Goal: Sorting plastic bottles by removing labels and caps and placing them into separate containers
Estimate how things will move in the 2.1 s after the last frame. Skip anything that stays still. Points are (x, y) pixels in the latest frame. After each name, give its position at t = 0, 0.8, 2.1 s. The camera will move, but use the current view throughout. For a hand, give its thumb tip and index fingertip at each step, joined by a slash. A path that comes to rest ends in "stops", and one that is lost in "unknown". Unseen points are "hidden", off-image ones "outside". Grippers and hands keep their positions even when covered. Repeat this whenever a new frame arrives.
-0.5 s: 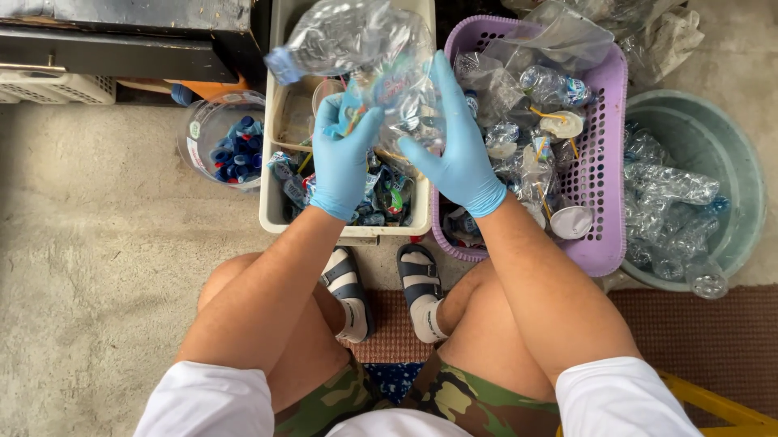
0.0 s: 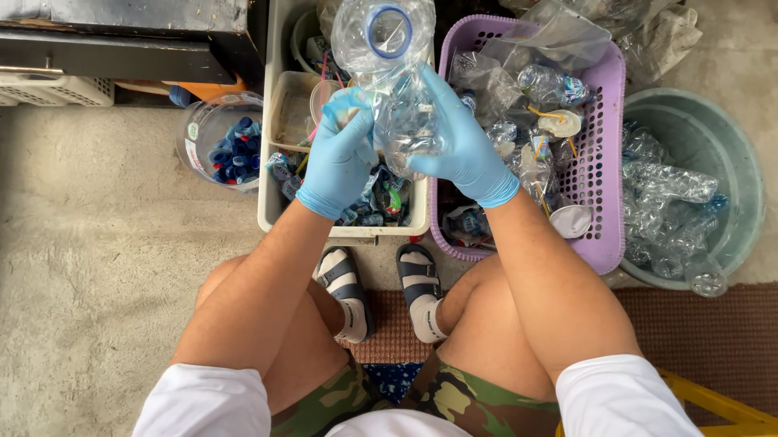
clear crumpled plastic bottle: (395, 85) (421, 64) (709, 178)
light blue bottle label: (348, 109) (322, 144) (315, 169)
left hand: (368, 111)/(362, 139) (320, 149)/(314, 149) (476, 138)/(468, 117)
right hand: (405, 157)/(422, 66) (410, 134)/(420, 77) (665, 185)/(683, 191)

